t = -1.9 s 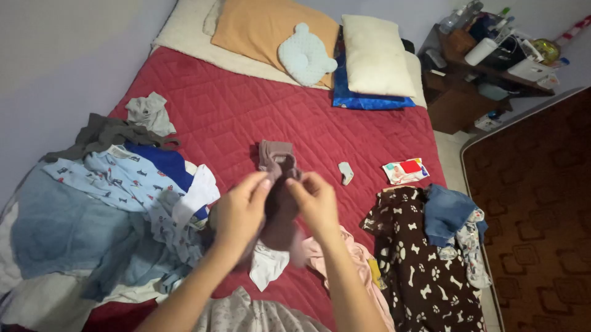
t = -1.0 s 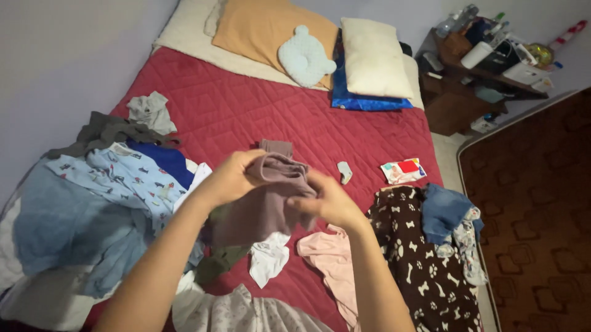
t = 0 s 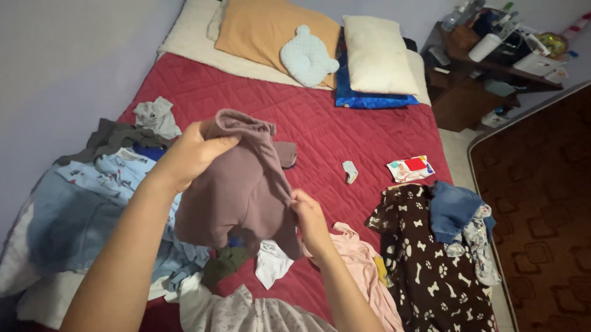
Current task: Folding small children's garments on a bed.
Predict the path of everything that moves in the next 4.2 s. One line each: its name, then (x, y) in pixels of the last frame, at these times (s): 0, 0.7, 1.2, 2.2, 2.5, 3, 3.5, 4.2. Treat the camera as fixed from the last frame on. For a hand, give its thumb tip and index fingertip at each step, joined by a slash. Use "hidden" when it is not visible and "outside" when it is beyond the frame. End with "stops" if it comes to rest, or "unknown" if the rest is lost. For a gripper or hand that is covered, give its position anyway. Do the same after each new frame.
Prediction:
mauve baby pants: (242, 186) (240, 198) (230, 171) (272, 183) (277, 199) (282, 204) (269, 215) (284, 205)
left hand: (238, 139)/(248, 134) (242, 157)/(251, 152) (228, 145)/(236, 134) (255, 172)/(262, 172) (264, 179)/(274, 177) (279, 190)/(287, 187) (269, 199)/(264, 198) (286, 211)/(275, 205)
right hand: (293, 204)/(287, 205) (288, 217)/(270, 216) (289, 187)/(302, 179) (295, 180)/(308, 161) (305, 176)/(310, 153) (294, 196)/(296, 178) (296, 200)/(298, 187) (316, 185)/(307, 185)

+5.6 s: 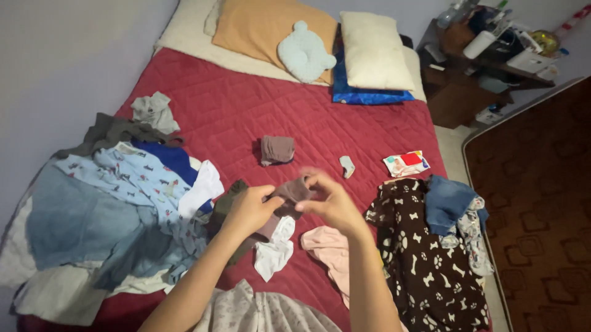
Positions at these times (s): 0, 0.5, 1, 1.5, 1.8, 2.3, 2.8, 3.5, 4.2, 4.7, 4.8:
mauve baby pants: (286, 198) (284, 200) (272, 211) (292, 179) (275, 176) (258, 155) (277, 164) (286, 196) (275, 188) (289, 199) (291, 194)
left hand: (282, 198)/(272, 198) (279, 202)/(286, 193) (273, 181)/(287, 185) (295, 161)/(292, 150) (285, 139)/(285, 144) (186, 128)/(204, 127) (192, 128)/(208, 127) (271, 183)/(281, 177) (264, 192)/(259, 177) (257, 209)/(263, 168) (272, 217)/(268, 160)
right hand: (298, 206)/(306, 189) (296, 180)/(303, 176) (301, 188)/(306, 180) (301, 155)/(326, 112) (287, 209)/(287, 190) (340, 174)/(345, 163) (358, 169)/(358, 158) (346, 163)/(331, 157) (309, 185)/(316, 177) (322, 166)/(317, 155) (315, 171)/(311, 161)

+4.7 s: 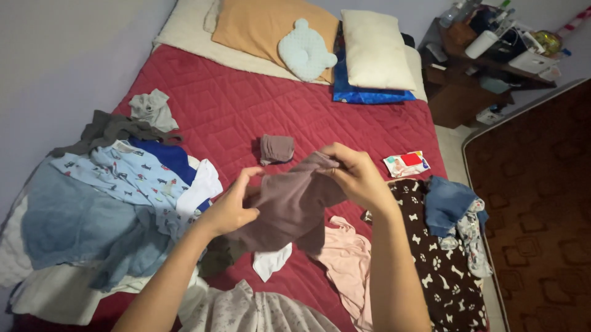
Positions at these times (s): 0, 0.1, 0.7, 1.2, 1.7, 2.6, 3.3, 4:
mauve baby pants: (288, 203) (290, 199) (288, 215) (271, 197) (275, 205) (283, 208) (280, 221) (287, 215)
left hand: (256, 212)/(262, 171) (272, 221)/(268, 163) (263, 229)/(279, 205) (253, 190)/(268, 184) (269, 188)/(278, 186) (260, 180)/(281, 190) (253, 187)/(269, 184) (274, 220)/(260, 156)
right hand: (322, 171)/(317, 160) (315, 176)/(311, 165) (312, 158)/(312, 140) (301, 204)/(292, 196) (292, 215)/(288, 204) (314, 188)/(315, 188) (297, 209)/(310, 179) (317, 205)/(319, 192)

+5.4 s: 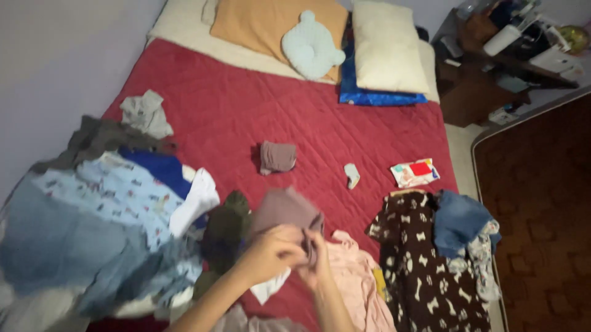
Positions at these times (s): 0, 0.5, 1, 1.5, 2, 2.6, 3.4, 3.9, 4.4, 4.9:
mauve baby pants: (286, 219) (274, 207) (282, 168) (280, 162) (287, 152) stops
olive green baby garment: (226, 235) (226, 235) (226, 235) (226, 235) (226, 235) (242, 243) (257, 196) (275, 227) (268, 260) (323, 215)
left hand: (295, 260)/(300, 248) (260, 217)/(258, 204) (269, 178)/(263, 168) (267, 196)/(267, 178) (249, 203)/(246, 182) (205, 251)/(196, 234) (243, 226)/(241, 220) (262, 215)/(268, 210) (251, 244)/(255, 240) (284, 238)/(287, 221)
right hand: (310, 233)/(300, 231) (298, 215)/(297, 200) (301, 166)/(302, 162) (267, 195)/(276, 171) (268, 198)/(275, 174) (252, 244)/(262, 222) (278, 189)/(279, 193) (271, 261)/(271, 250) (295, 239)/(294, 231) (292, 253)/(289, 247)

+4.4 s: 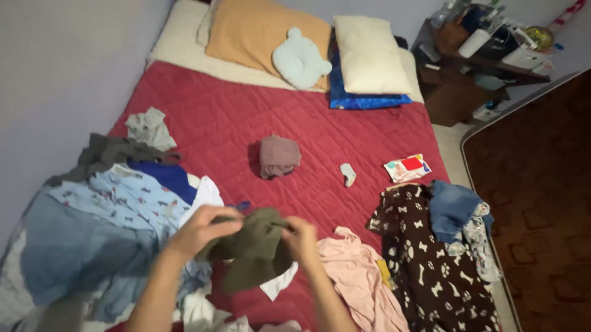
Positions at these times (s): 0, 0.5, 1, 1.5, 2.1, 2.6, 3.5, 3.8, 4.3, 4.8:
olive green baby garment: (254, 247) (300, 202) (260, 235) (292, 236) (292, 234) (255, 238) (308, 238) (299, 225) (241, 253) (261, 227)
left hand: (234, 227)/(240, 225) (268, 224)/(272, 208) (263, 195)/(273, 184) (273, 262)/(265, 224) (242, 202)/(249, 202) (261, 211)/(262, 224) (270, 233)/(272, 221) (264, 209)/(266, 213) (257, 200)/(266, 200) (240, 149)/(227, 123)
right hand: (281, 229)/(280, 222) (276, 236)/(272, 228) (275, 228)/(270, 224) (290, 201)/(285, 196) (359, 141)/(355, 139) (267, 224)/(267, 214) (349, 191)/(337, 188) (340, 176)/(341, 172) (284, 235)/(285, 210) (281, 217)/(277, 216)

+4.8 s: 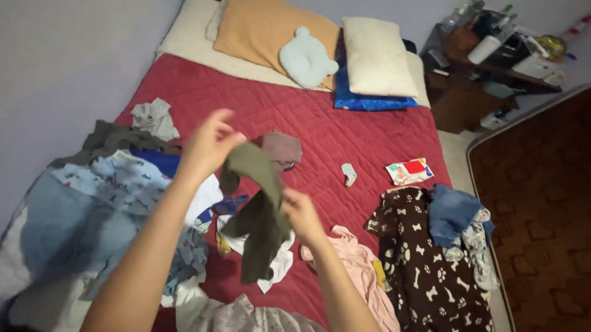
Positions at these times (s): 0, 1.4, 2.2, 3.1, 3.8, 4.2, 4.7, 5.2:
olive green baby garment: (259, 207) (254, 207) (274, 227) (261, 236) (275, 226) (275, 231) (272, 231) (257, 231)
left hand: (242, 138)/(230, 112) (220, 177)/(216, 184) (271, 204)/(282, 201) (259, 204)/(265, 208) (279, 229)/(264, 186) (260, 210)/(265, 198) (254, 204)/(255, 198) (260, 204)/(265, 207)
right hand: (281, 208)/(277, 207) (302, 192)/(303, 181) (288, 205)/(293, 190) (298, 234)/(313, 201) (294, 199)/(285, 192) (285, 220)/(289, 201) (302, 205)/(289, 203) (286, 215)/(295, 203)

